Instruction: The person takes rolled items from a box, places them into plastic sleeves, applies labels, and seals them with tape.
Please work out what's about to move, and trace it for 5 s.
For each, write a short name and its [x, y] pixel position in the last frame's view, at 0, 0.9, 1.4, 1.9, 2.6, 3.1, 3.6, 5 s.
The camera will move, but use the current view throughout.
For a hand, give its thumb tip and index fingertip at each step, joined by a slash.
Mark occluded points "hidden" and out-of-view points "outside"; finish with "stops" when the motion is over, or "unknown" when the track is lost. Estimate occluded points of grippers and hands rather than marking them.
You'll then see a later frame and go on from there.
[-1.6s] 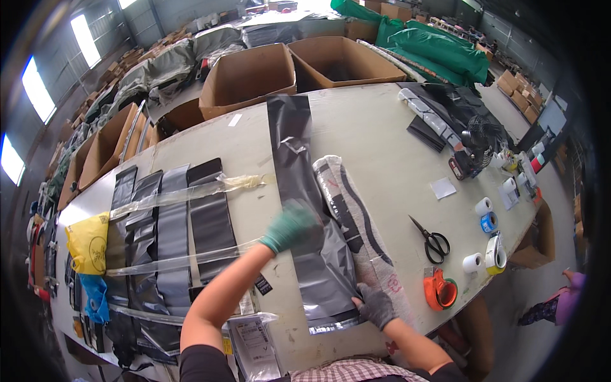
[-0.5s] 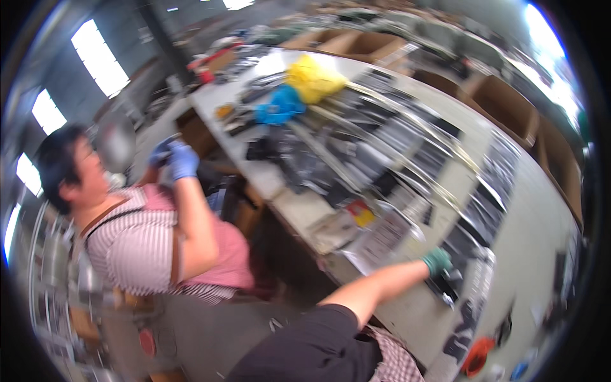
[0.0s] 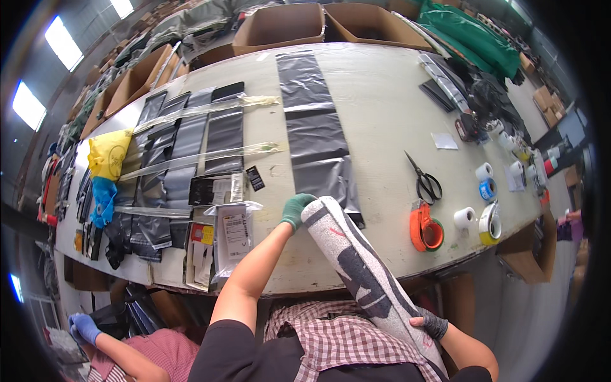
white and gray patterned rolled mat: [370, 283] [375, 262] [329, 204] [316, 220] hidden hidden hidden hidden
dark gray plastic sleeve: [315, 132] [314, 131] [303, 96] [301, 125] [317, 150] [316, 155] stops
left hand: [313, 206]/[315, 202] [315, 208]/[305, 196] [300, 142]/[301, 143] [296, 209]/[295, 205] [308, 259]/[308, 257] [197, 264]/[193, 264] [197, 260]/[195, 262] [239, 250]/[242, 263]
right hand: [411, 321]/[394, 307] [411, 310]/[392, 310] [335, 174]/[333, 184] [338, 196]/[343, 203] [363, 247]/[366, 248] [368, 266]/[373, 268] [372, 271]/[376, 273] [264, 269]/[269, 279]

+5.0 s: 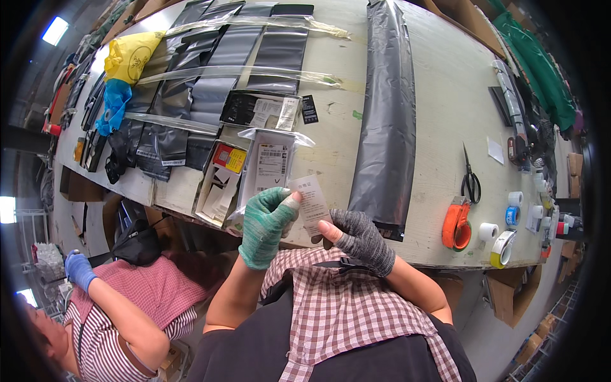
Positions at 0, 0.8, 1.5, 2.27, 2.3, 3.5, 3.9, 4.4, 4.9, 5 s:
dark gray plastic sleeve: [388, 115] [389, 114] [395, 124] [388, 125] [388, 125] [388, 125] [392, 109] [388, 82] [394, 87] [393, 88]
small white printed card: [310, 203] [378, 233] hidden hidden hidden hidden hidden hidden hidden hidden
left hand: [296, 193]/[295, 210] [372, 218]/[389, 201] [379, 236]/[389, 229] [283, 280]/[285, 279] [270, 287]/[271, 286] [280, 265]/[284, 254] [359, 208]/[372, 201] [359, 145]/[351, 148] [359, 181]/[355, 165] [313, 182]/[316, 169]
right hand: [320, 223]/[316, 235] [378, 237]/[374, 242] [391, 220]/[396, 222] [406, 225]/[397, 225] [409, 222]/[399, 223] [411, 214]/[410, 198] [399, 219]/[396, 208] [400, 152]/[401, 163] [382, 142]/[409, 125] [381, 143]/[410, 127]

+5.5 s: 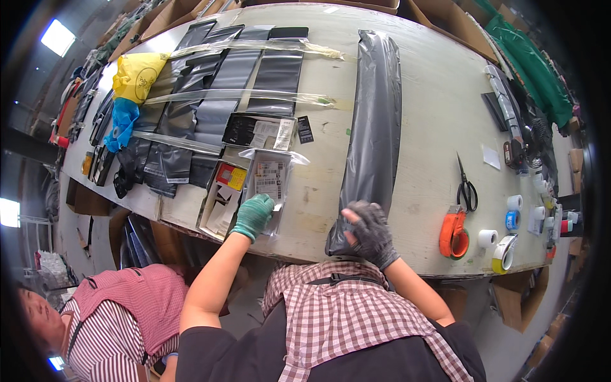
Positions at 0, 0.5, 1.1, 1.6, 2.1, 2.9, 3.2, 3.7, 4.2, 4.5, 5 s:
dark gray plastic sleeve: [372, 141] [372, 141] [372, 141] [372, 141] [372, 141] [372, 141] [371, 133] [416, 172] [424, 158] outside hidden
white shipping label: [269, 181] [365, 177] [365, 180] [344, 198] [378, 189] [381, 138] [371, 138] [416, 179] [419, 197] hidden hidden
left hand: [270, 212]/[269, 207] [331, 226]/[326, 221] [330, 216]/[330, 215] [337, 222]/[339, 221] [291, 246]/[290, 245] [272, 273]/[271, 272] [335, 232]/[332, 224] [389, 260]/[394, 258] [390, 96]/[417, 105] [367, 16]/[388, 25] [334, 246]/[339, 232]
right hand: [350, 229]/[358, 208] [348, 195]/[337, 193] [355, 201]/[345, 201] [346, 222]/[357, 187] [396, 180]/[389, 179] [356, 160]/[369, 138] [388, 222]/[387, 212] [431, 296]/[413, 288] [412, 308]/[411, 288] [476, 53]/[466, 38] [399, 224]/[393, 209]

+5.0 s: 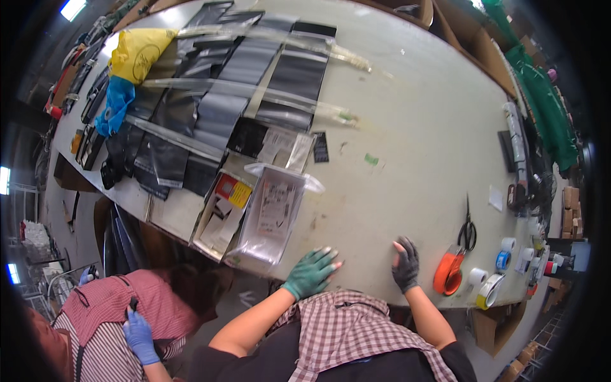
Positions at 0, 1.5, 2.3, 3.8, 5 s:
red rolled mat: hidden hidden [435, 346] [382, 358] [424, 204]
left hand: [332, 275]/[340, 261] [338, 298]/[351, 283] [370, 305]/[389, 299] [404, 312]/[410, 306] [351, 275]/[352, 270]
right hand: [398, 258]/[395, 243] [403, 300]/[402, 283] [390, 315]/[394, 310] [380, 364]/[382, 362] [406, 202]/[435, 178]

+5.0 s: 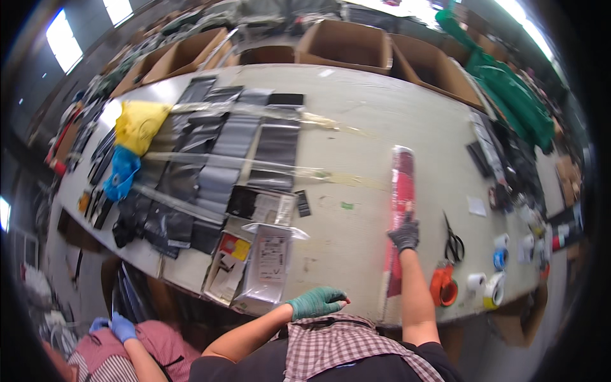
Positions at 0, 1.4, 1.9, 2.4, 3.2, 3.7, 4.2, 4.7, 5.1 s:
red rolled mat: [400, 229] [416, 242] [418, 242] [396, 241] [424, 262] [438, 310] [399, 325] [411, 333] [407, 273]
silver-gray plastic sleeve: hidden [216, 165] [219, 166] [176, 259] [344, 220] [368, 191] [368, 183] [386, 200] [350, 146]
left hand: [341, 304]/[343, 300] [213, 253]/[213, 242] [203, 233]/[203, 228] [146, 296]/[147, 297] [332, 289]/[332, 284] [361, 243]/[364, 239] [365, 230]/[365, 228] [362, 240]/[363, 227] [357, 207]/[352, 209]
right hand: [384, 233]/[405, 204] [416, 250]/[426, 219] [416, 251]/[427, 220] [259, 255]/[246, 282] [389, 209]/[407, 189] [409, 341]/[419, 308] [396, 381]/[410, 353] [423, 362]/[401, 352] [388, 292]/[397, 264]

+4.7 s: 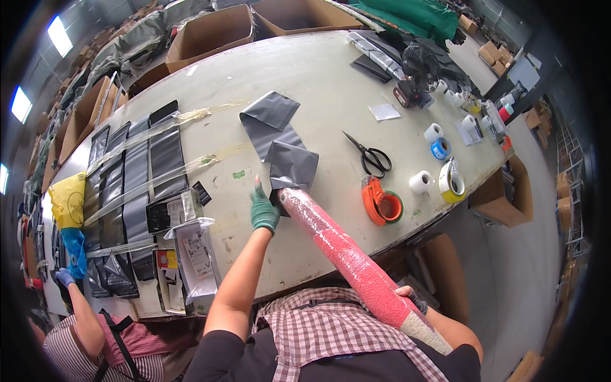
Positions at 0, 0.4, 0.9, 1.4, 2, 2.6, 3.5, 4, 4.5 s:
red rolled mat: [358, 267] [287, 208] [276, 207] [306, 278] hidden hidden hidden hidden hidden
silver-gray plastic sleeve: [279, 148] [230, 117] [239, 112] [262, 190] [253, 162] [256, 158] [259, 157] [258, 159] [255, 160]
left hand: [271, 196]/[266, 184] [259, 168]/[259, 172] [242, 165]/[238, 167] [292, 282]/[291, 277] [283, 264]/[280, 269] [156, 266]/[154, 264] [191, 300]/[178, 293] stops
right hand: [395, 292]/[368, 289] [308, 235]/[308, 203] [270, 151]/[273, 156] [321, 263]/[317, 260] [297, 249]/[294, 240] [302, 250]/[299, 240] [304, 250]/[310, 246] [304, 249]/[304, 246] [304, 249]/[300, 245]

